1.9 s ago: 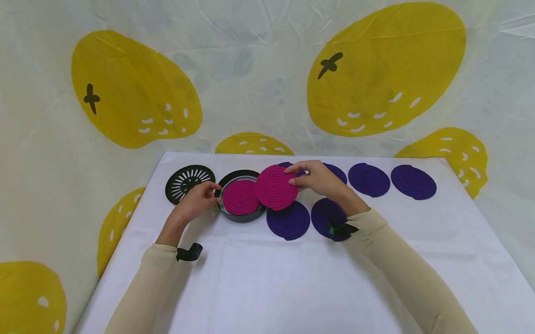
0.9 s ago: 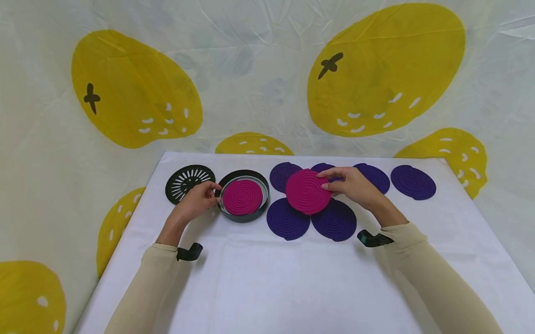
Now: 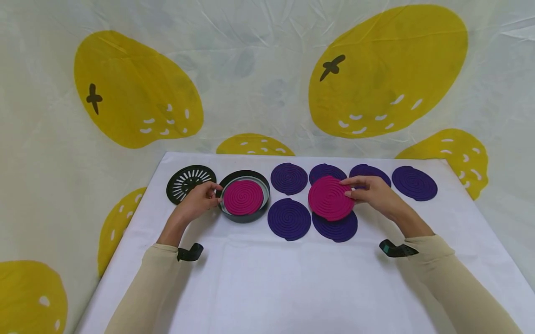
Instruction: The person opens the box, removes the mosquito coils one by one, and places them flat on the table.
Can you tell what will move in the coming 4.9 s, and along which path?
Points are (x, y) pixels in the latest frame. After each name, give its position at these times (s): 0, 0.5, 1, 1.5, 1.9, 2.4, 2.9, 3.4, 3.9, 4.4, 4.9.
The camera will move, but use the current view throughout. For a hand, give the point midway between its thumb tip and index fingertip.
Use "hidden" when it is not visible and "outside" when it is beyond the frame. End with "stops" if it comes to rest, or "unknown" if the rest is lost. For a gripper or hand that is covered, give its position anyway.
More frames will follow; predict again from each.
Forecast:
pink mosquito coil: (332, 199) (344, 202) (357, 204) (365, 206) (369, 207) (376, 210) (382, 215) stops
right hand: (349, 190) (362, 193) (375, 195) (386, 195) (391, 197) (397, 200) (403, 206) (404, 209) (404, 208) (405, 204) (398, 201)

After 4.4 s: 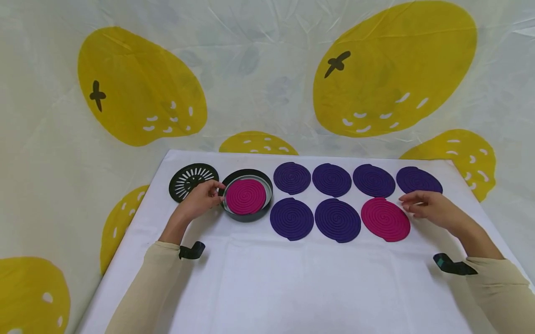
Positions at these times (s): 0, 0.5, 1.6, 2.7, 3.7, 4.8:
right hand: (409, 205) (403, 202) (386, 190) (345, 183) (311, 180) (284, 176)

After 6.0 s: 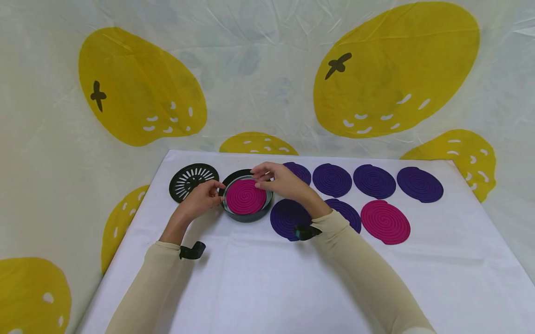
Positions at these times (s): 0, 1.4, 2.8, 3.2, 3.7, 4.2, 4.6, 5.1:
pink mosquito coil: (247, 197) (246, 197) (247, 195) (248, 195) (248, 194) (252, 191) (258, 185) (273, 182)
right hand: (258, 180) (250, 188) (254, 182) (257, 186) (259, 188) (264, 183) (272, 177) (288, 175)

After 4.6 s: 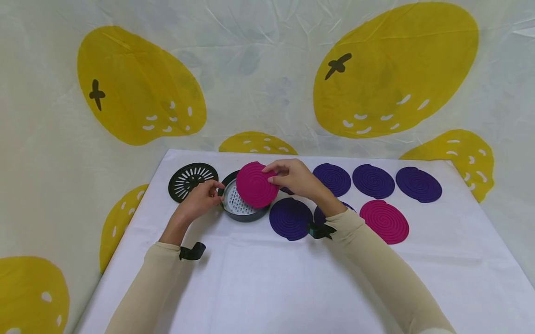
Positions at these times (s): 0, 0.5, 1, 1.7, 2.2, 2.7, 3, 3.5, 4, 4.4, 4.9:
pink mosquito coil: (257, 185) (272, 183) (291, 180) (311, 182) (326, 184) (342, 187) (349, 188) (361, 192) (374, 197) (384, 201) (395, 203)
right hand: (271, 177) (287, 175) (307, 173) (330, 176) (345, 178) (362, 181) (369, 183) (383, 185) (398, 191) (407, 193) (419, 195)

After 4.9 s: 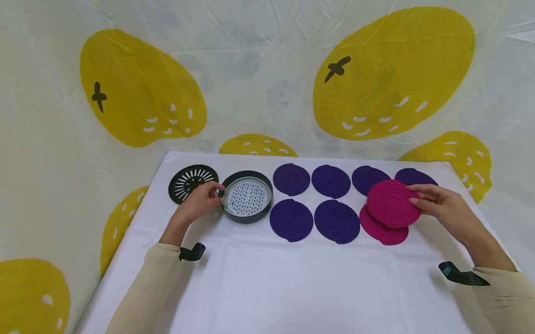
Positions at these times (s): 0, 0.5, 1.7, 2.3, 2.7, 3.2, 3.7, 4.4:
pink mosquito coil: (395, 203) (405, 204) (431, 210) (435, 217) (437, 222) (436, 224) stops
right hand: (418, 196) (429, 196) (452, 200) (454, 208) (455, 212) stops

